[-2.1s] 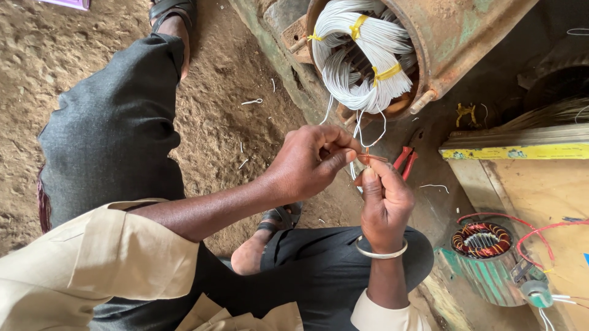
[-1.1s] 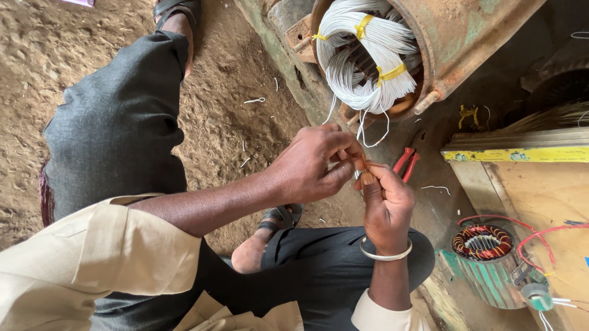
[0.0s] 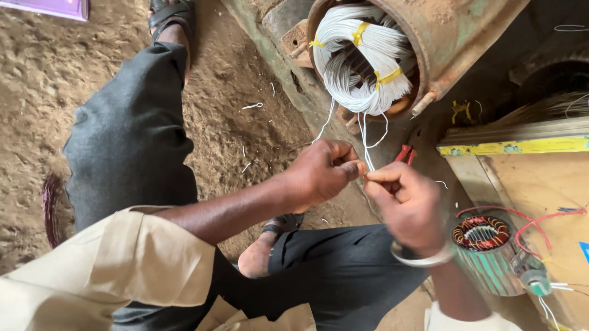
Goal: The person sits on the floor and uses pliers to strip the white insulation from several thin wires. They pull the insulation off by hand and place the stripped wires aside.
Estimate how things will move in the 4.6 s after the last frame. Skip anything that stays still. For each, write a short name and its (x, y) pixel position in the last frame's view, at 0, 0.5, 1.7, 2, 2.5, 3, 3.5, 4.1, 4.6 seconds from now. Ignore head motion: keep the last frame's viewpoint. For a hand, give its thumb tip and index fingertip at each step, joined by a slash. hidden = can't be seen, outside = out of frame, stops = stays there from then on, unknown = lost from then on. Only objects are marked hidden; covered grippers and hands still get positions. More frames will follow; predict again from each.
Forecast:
red-handled pliers: (407, 152) (407, 152) (407, 152) (407, 152) (403, 162) (412, 176) (351, 246) (354, 237) (355, 232)
thin white lead wires with copper ends: (367, 169) (366, 174) (363, 175) (358, 185) (348, 188) (343, 183) (335, 193) stops
left hand: (363, 168)/(353, 176) (349, 176)/(345, 180) (356, 176)/(352, 181) (342, 175)/(343, 177) (346, 173)/(334, 179) (343, 170)/(327, 175) (333, 174)/(320, 177) stops
right hand: (371, 185)/(370, 178) (356, 189)/(367, 188) (363, 196)/(358, 193) (346, 193)/(355, 192) (394, 154)/(408, 151) (399, 179)/(403, 178) (366, 286)/(340, 268) (370, 272)/(346, 269) (376, 267)/(356, 275)

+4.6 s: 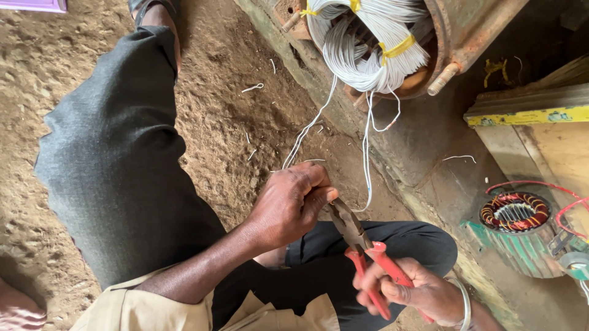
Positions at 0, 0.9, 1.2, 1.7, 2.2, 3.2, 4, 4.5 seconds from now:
red-handled pliers: (365, 250) (352, 278) (366, 258) (363, 258) (360, 227) (349, 278) (346, 262) (349, 250)
thin white lead wires with copper ends: (342, 205) (339, 202) (346, 208) (344, 208) (342, 203) (348, 214) (357, 212) (375, 209)
left hand: (334, 192)/(318, 195) (334, 183)/(318, 190) (336, 189)/(317, 195) (335, 193)/(322, 197) (331, 184)/(320, 197) (345, 203)/(330, 208) (344, 198)/(333, 205) (363, 196)/(351, 195)
right hand: (389, 287)/(369, 288) (374, 299)/(352, 291) (403, 288)/(365, 289) (387, 304)/(381, 309) (360, 236)/(361, 228) (372, 320)/(340, 298) (329, 283)/(333, 277) (320, 264)/(325, 262)

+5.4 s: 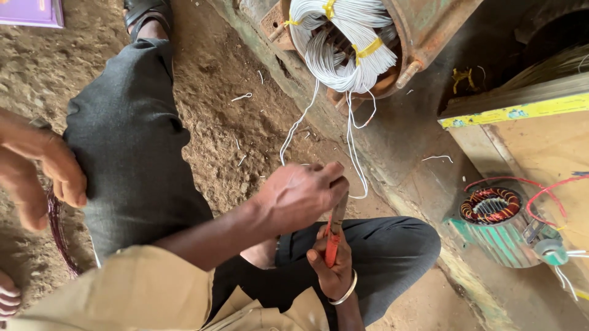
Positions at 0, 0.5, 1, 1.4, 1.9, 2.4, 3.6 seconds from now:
red-handled pliers: (334, 234) (335, 236) (348, 238) (350, 232) (368, 170) (359, 212) (340, 175)
thin white lead wires with copper ends: (351, 195) (345, 195) (356, 193) (366, 193) (365, 161) (363, 175) (360, 166)
left hand: (316, 187)/(331, 177) (321, 185)/(330, 189) (334, 190)/(338, 178) (357, 186)/(349, 196) (351, 156)/(358, 169) (346, 173)/(342, 175) (343, 159)/(339, 173)
right hand: (309, 254)/(316, 255) (313, 262)/(319, 261) (330, 274)/(333, 272) (328, 251)/(343, 228) (349, 170)/(370, 155) (338, 219)/(347, 196) (321, 173)/(341, 147)

